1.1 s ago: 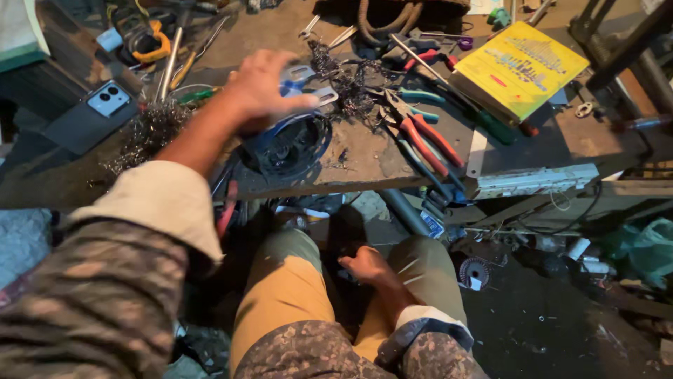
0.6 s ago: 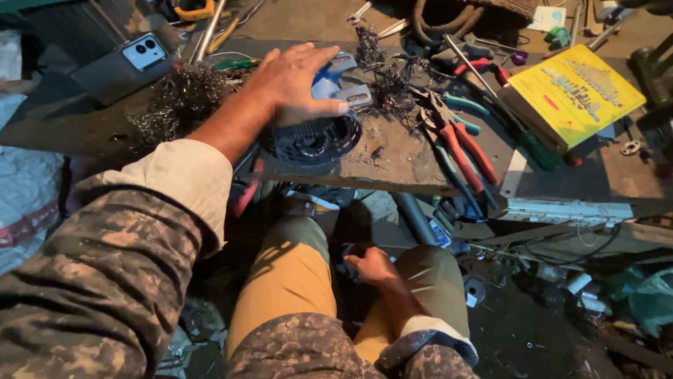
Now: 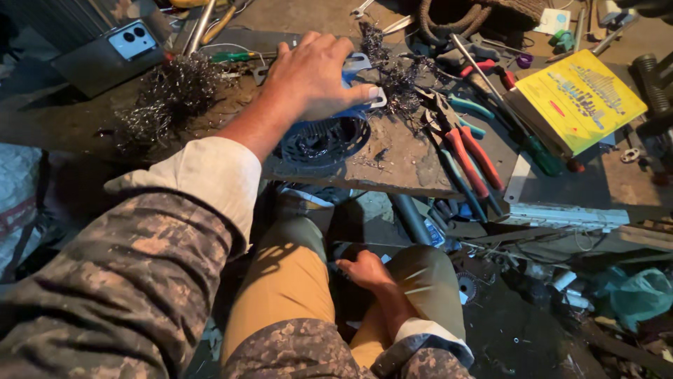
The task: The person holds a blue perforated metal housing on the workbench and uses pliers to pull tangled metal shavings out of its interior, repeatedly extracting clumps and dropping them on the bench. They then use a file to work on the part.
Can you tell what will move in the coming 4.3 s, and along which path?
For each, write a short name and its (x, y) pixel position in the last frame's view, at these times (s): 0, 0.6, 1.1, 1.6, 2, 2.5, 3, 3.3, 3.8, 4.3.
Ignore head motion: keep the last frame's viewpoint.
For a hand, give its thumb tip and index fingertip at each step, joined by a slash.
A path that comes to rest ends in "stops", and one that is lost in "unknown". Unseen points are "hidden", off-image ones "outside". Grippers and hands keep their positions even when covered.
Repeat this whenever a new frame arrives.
red-handled pliers: (460, 139) (460, 139) (455, 132) (491, 133) (493, 149) stops
long thin file with green handle: (504, 104) (504, 104) (504, 104) (504, 104) (504, 104) (504, 104) (488, 91) (506, 81) (378, 226) (369, 227)
dark teal-handled cutting pliers: (456, 173) (456, 173) (456, 173) (456, 173) (451, 155) stops
left hand: (389, 94)/(358, 40) (377, 93)/(349, 41) (371, 89)/(345, 35) (373, 88)/(342, 32) (377, 89)/(345, 27) (372, 86)/(346, 39) (366, 79)/(335, 28) (368, 76)/(336, 24) (375, 76)/(341, 33) (364, 76)/(343, 40)
right hand: (334, 260)/(349, 261) (338, 255)/(348, 256) (445, 146)/(469, 125) (482, 134)/(506, 119) (452, 181)/(480, 158) (478, 154)/(499, 146) (493, 128)/(514, 117) (516, 146)/(514, 135) (403, 271)/(391, 235) (386, 263)/(377, 230)

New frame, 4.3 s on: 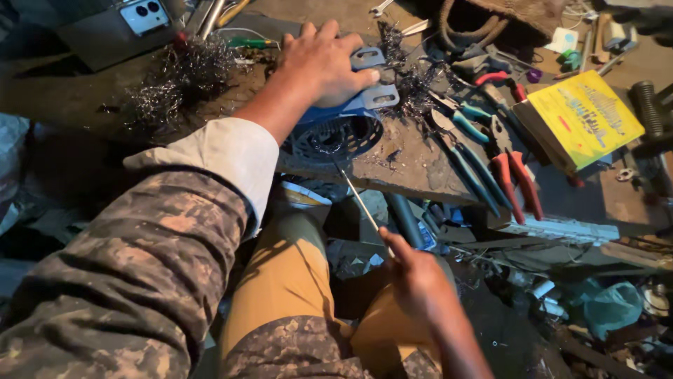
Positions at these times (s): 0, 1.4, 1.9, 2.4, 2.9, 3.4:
long thin file with green handle: (375, 227) (356, 229) (344, 215) (343, 213) (342, 216) (367, 224)
right hand: (390, 263)/(382, 231) (354, 259)/(366, 256) (340, 240)/(344, 237) (334, 228)/(336, 232) (332, 235)/(332, 243) (371, 282)/(378, 243)

